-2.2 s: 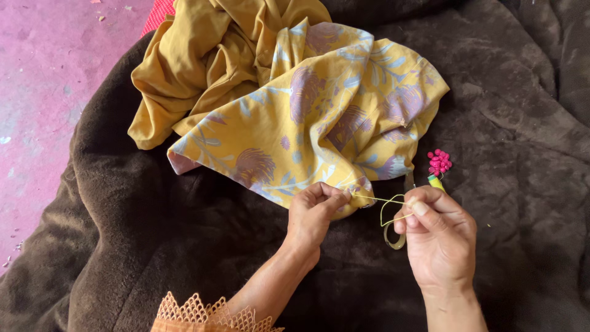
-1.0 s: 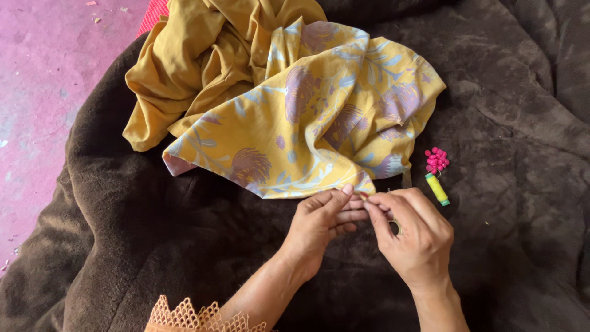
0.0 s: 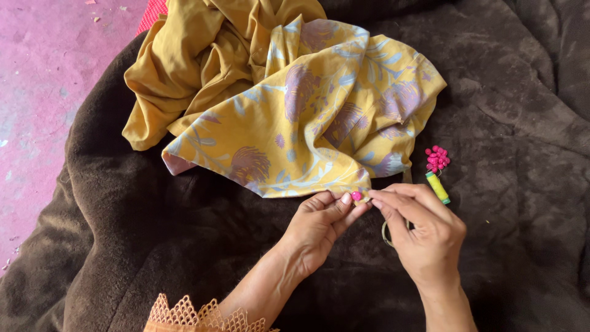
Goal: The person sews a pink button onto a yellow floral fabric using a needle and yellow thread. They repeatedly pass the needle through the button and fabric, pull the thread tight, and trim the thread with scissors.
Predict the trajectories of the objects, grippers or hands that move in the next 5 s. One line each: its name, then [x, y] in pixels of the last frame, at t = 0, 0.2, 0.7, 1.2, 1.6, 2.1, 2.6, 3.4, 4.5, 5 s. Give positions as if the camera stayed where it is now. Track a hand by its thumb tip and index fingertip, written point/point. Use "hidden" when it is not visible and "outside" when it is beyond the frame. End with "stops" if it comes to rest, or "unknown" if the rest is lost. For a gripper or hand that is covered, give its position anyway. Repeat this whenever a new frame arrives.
needle with yellow thread: [370, 196] [365, 198] [367, 198] [367, 199] [366, 199] [369, 197] [370, 197] [427, 187] [372, 191] [369, 191]
left hand: [345, 196]/[354, 191] [348, 192]/[354, 194] [348, 196]/[354, 197] [348, 196]/[354, 197] [351, 198]/[357, 195] [354, 201]/[352, 198] [362, 210]/[357, 206] [360, 208]/[351, 202] [360, 209]/[351, 200] [362, 210]/[352, 197]
right hand: [379, 199]/[377, 187] [374, 201]/[370, 188] [380, 203]/[372, 191] [383, 205]/[369, 192] [382, 206]/[368, 192] [377, 198]/[376, 190] [375, 199]/[373, 191] [473, 177]/[482, 172] [391, 205]/[372, 191] [376, 201]/[364, 191]

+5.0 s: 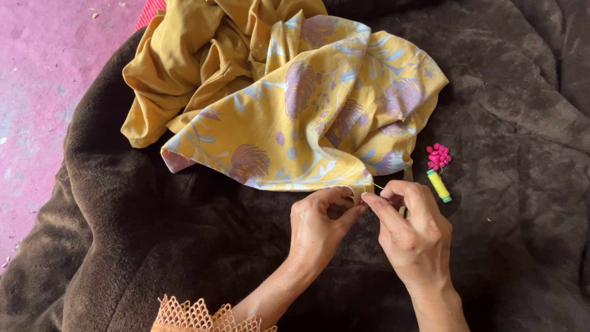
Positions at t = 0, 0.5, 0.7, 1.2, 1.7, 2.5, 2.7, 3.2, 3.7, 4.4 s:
pink button: [363, 203] [361, 197] [356, 186] [354, 184] [354, 184] [350, 182] [350, 181] [351, 183] [352, 182] hidden
needle with yellow thread: [371, 189] [367, 192] [363, 191] [364, 187] [362, 194] [449, 192] [467, 194] [476, 197] [376, 199] [375, 185]
left hand: [363, 209]/[354, 196] [357, 202]/[356, 193] [348, 192]/[351, 187] [346, 188]/[351, 190] [345, 189]/[348, 188] [344, 186]/[346, 185] [343, 187]/[346, 184] [341, 185]/[343, 184] [339, 181]/[348, 188] [360, 192]/[352, 182]
right hand: [378, 199]/[366, 190] [387, 198]/[377, 186] [372, 239]/[360, 229] [366, 193]/[357, 186] [366, 198]/[361, 198] [530, 187]/[525, 202] [588, 212]/[575, 212] [588, 224]/[572, 229] [383, 200]/[381, 182] [379, 190]/[369, 195]

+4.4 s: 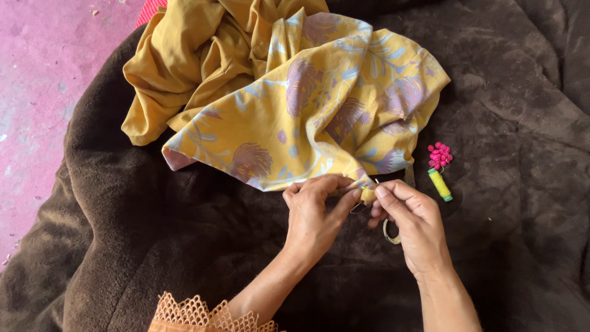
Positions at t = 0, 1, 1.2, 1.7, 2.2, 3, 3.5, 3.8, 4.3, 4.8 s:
needle with yellow thread: [376, 184] [377, 191] [368, 193] [388, 196] [374, 195] [382, 193] [376, 186] [379, 184] [370, 200] [363, 200]
left hand: [360, 191]/[353, 181] [354, 195]/[347, 194] [355, 198]/[348, 197] [356, 196]/[350, 193] [350, 197]/[356, 189] [356, 186]/[366, 209] [350, 187]/[353, 193] [350, 189]/[354, 194] [345, 187]/[352, 189] [344, 188]/[351, 190]
right hand: [380, 189]/[369, 194] [386, 193]/[389, 192] [369, 197]/[372, 185] [402, 196]/[401, 195] [374, 202]/[373, 177] [385, 191]/[386, 195] [382, 188]/[380, 174] [388, 185]/[383, 167] [380, 209]/[379, 200] [365, 207]/[363, 198]

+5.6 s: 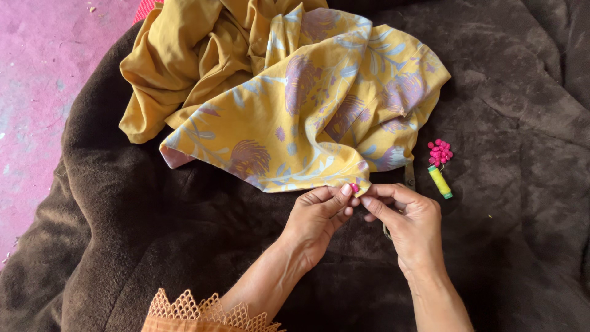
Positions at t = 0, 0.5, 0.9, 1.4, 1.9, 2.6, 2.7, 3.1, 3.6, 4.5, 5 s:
needle with yellow thread: [363, 196] [367, 195] [366, 199] [361, 192] [436, 181] [463, 171] [463, 171] [487, 172] [367, 191] [368, 197] [366, 200]
right hand: [365, 198]/[363, 188] [368, 197]/[367, 187] [368, 200]/[367, 189] [365, 194]/[362, 184] [484, 172]/[478, 170] [534, 177]/[536, 174] [531, 178]/[534, 174] [539, 178]/[540, 177] [378, 198]/[376, 187] [375, 201]/[374, 191] [374, 203]/[374, 195]

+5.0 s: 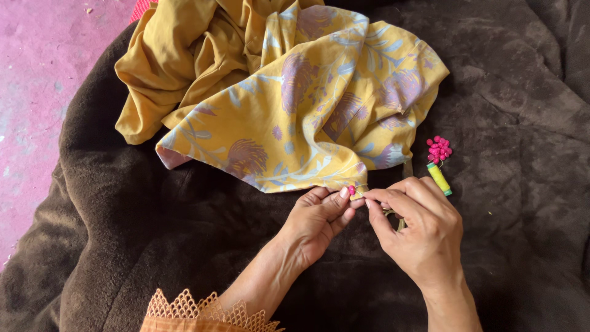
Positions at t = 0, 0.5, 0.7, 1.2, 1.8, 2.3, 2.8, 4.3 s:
needle with yellow thread: [363, 197] [364, 198] [366, 198] [365, 194] [356, 196] [355, 196] [366, 196] [446, 166]
left hand: [344, 189]/[350, 188] [346, 191]/[351, 187] [350, 193]/[350, 186] [355, 194]/[347, 182] [356, 198]/[347, 186] [354, 205]/[349, 185] [357, 201]/[346, 177] [354, 205]/[346, 186]
right hand: [371, 200]/[371, 192] [371, 201]/[371, 193] [372, 200]/[372, 189] [369, 195]/[369, 188] [359, 196]/[361, 189] [359, 198]/[362, 190] [374, 189]/[373, 184] [488, 181]/[501, 181]

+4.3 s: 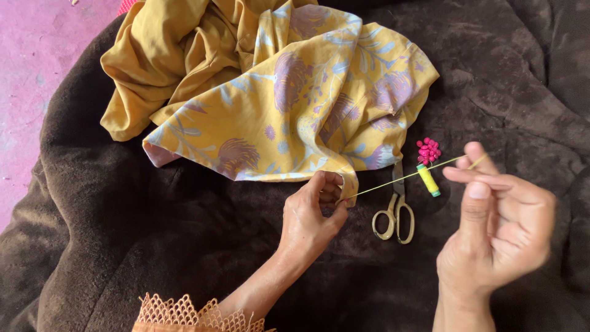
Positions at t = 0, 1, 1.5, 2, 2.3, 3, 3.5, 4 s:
needle with yellow thread: [438, 166] [371, 194] [361, 196] [359, 196] [355, 194] [348, 200] [360, 188] [355, 185]
left hand: [346, 204]/[338, 184] [345, 197]/[346, 192] [345, 196]/[346, 194] [346, 196]/[347, 194] [347, 197]/[348, 196] [333, 189]/[335, 190] [347, 197]/[345, 177] [345, 191]/[342, 190]
right hand: [478, 181]/[490, 181] [386, 190]/[380, 182] [380, 194]/[369, 185] [378, 196]/[366, 186] [375, 201]/[361, 189] [351, 203]/[352, 185] [365, 192]/[365, 181] [359, 187]/[364, 173]

